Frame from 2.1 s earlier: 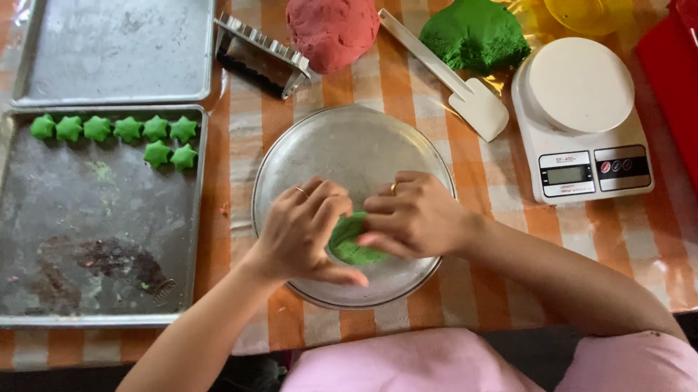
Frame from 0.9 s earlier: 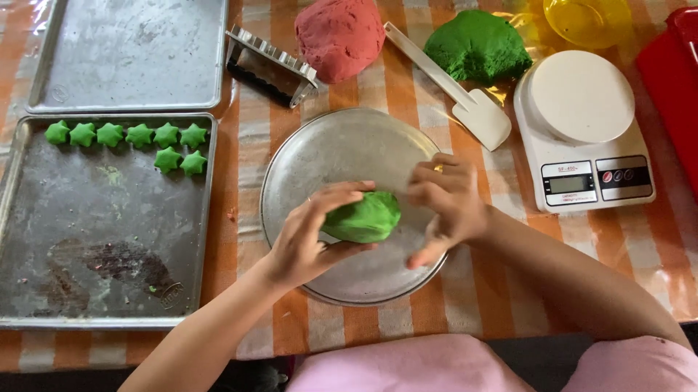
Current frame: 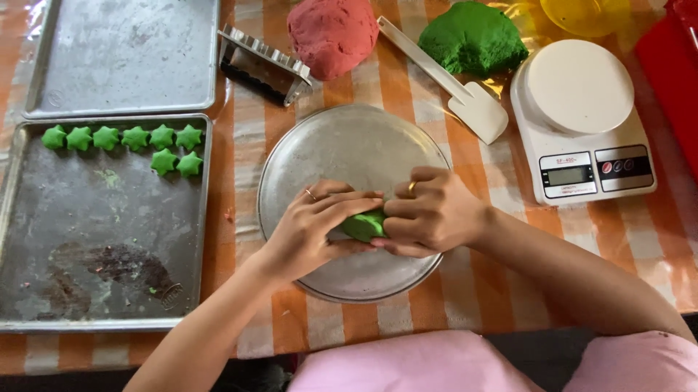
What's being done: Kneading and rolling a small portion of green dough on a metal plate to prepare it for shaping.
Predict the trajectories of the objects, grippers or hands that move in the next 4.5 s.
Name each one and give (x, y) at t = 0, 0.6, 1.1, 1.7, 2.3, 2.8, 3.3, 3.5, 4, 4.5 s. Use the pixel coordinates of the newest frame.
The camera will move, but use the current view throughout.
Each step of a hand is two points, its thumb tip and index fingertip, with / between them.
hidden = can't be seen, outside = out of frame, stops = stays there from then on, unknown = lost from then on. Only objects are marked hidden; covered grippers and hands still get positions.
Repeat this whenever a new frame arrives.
small ball of green dough: (364, 223) (362, 214) (366, 186) (355, 215) (363, 231) (386, 234) (350, 206) (356, 194) (353, 203) (390, 191)
left hand: (377, 242)/(379, 202) (371, 234)/(363, 196) (374, 252)/(329, 149) (360, 226)/(354, 181) (363, 239)/(346, 184) (318, 194)/(375, 158) (312, 128)/(363, 148) (307, 129)/(358, 129) (383, 227)/(310, 128) (414, 190)/(417, 118)
right hand: (378, 244)/(409, 231) (424, 229)/(396, 193) (365, 231)/(386, 142) (357, 243)/(358, 189) (343, 257)/(343, 198) (366, 252)/(361, 216) (311, 231)/(311, 181) (342, 187)/(323, 137) (350, 158)/(321, 142) (400, 122)/(382, 114)

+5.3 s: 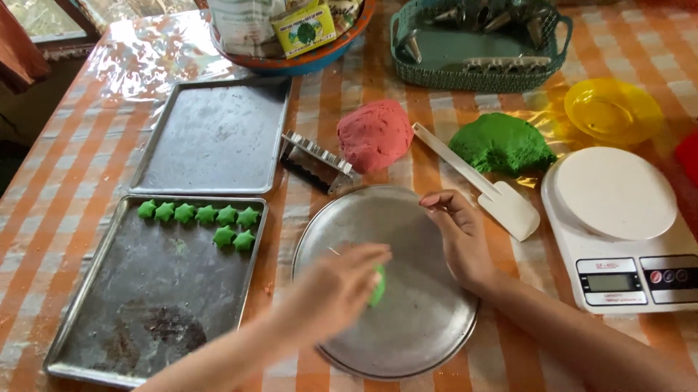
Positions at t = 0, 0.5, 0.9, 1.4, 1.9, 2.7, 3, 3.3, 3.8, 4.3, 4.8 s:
small ball of green dough: (371, 284) (372, 273) (338, 269) (367, 282) (371, 256) (386, 284) (392, 294) (378, 253) (350, 269) (375, 266) (358, 234)
left hand: (379, 278)/(390, 252) (436, 269)/(441, 205) (336, 232)/(314, 190) (453, 324)/(445, 252) (411, 231)/(387, 198) (437, 258)/(431, 228) (424, 344)/(439, 339) (408, 252)/(396, 220) (352, 260)/(354, 243) (419, 306)/(419, 287) (366, 209)/(369, 198)
right hand: (434, 207)/(425, 202) (443, 208)/(435, 206) (432, 210)/(423, 209) (434, 212)/(427, 210) (427, 214)/(420, 209) (443, 208)/(434, 205) (461, 197)/(436, 207) (454, 196)/(428, 206) (448, 196)/(421, 208) (449, 198)/(427, 211) (443, 199)/(429, 211)

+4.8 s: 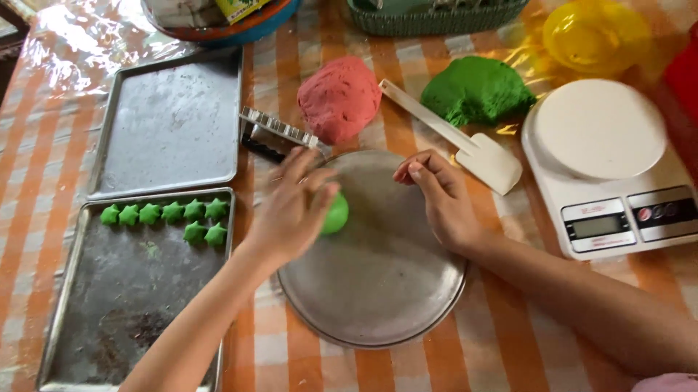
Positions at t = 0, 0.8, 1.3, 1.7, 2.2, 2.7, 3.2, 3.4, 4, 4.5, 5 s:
small ball of green dough: (329, 212) (316, 221) (356, 268) (355, 231) (357, 230) (359, 230) (315, 258) (332, 227) (334, 282) (353, 257) (307, 229)
left hand: (332, 185)/(338, 172) (312, 173)/(308, 193) (373, 282)/(383, 252) (388, 208)/(371, 198) (365, 299)/(367, 252) (399, 214)/(365, 227) (327, 253)/(337, 221) (356, 188)/(344, 183) (287, 291)/(348, 268) (421, 272)/(403, 251) (322, 207)/(314, 180)

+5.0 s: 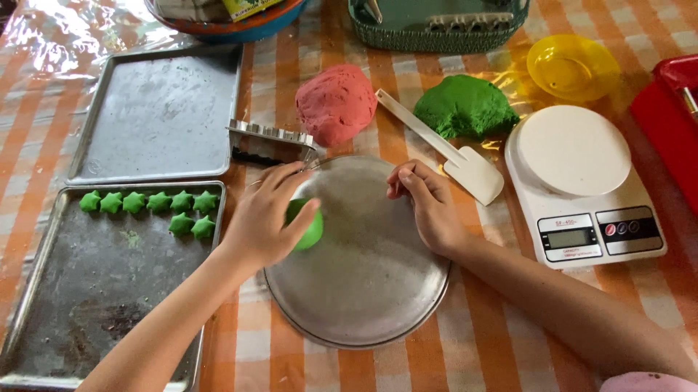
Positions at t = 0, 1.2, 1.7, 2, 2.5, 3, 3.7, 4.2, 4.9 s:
small ball of green dough: (301, 223) (341, 252) (337, 214) (371, 233) (346, 240) (344, 233) (348, 258) (344, 260) (350, 236)
left hand: (318, 202)/(311, 177) (365, 314)/(407, 296) (356, 222)/(347, 179) (393, 237)/(396, 238) (361, 238)/(370, 234) (374, 234)/(364, 211) (372, 256)/(364, 263) (362, 260)/(363, 250) (367, 231)/(362, 228)

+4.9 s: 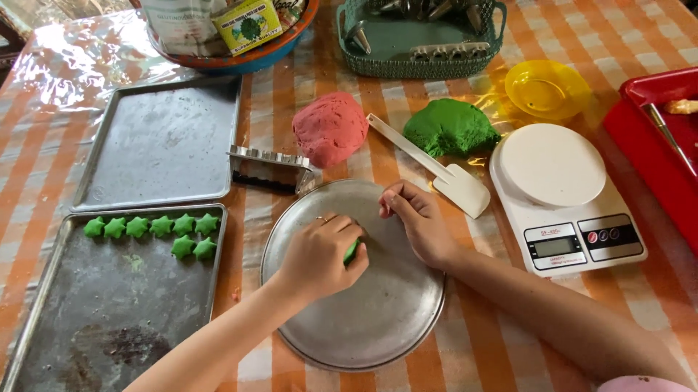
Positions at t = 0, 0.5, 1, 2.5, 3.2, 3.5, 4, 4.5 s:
small ball of green dough: (347, 252) (351, 252) (328, 256) (358, 265) (356, 272) (326, 245) (350, 282) hidden
left hand: (362, 246)/(358, 243) (371, 250)/(358, 247) (350, 242)/(336, 224) (376, 283)/(375, 265) (385, 308)/(382, 261) (349, 247)/(338, 239) (368, 298)/(367, 285) (378, 249)/(359, 241)

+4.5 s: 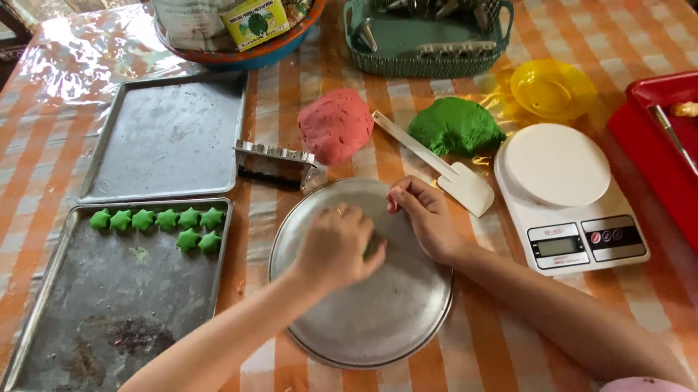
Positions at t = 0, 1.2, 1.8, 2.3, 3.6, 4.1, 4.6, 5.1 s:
small ball of green dough: hidden (364, 261) (357, 264) (353, 260) (356, 263) (355, 265) (343, 257) (348, 271)
left hand: (381, 245)/(362, 237) (373, 282)/(366, 240) (366, 292)/(344, 242) (351, 277)/(343, 240) (348, 268)/(346, 268) (355, 274)/(355, 261) (354, 277)/(328, 240) (365, 297)/(350, 243)
right hand: (395, 190)/(388, 200) (387, 211)/(373, 215) (366, 295)/(353, 226) (354, 270)/(345, 242) (378, 242)/(376, 238) (366, 266)/(392, 260) (385, 265)/(406, 245) (359, 265)/(383, 270)

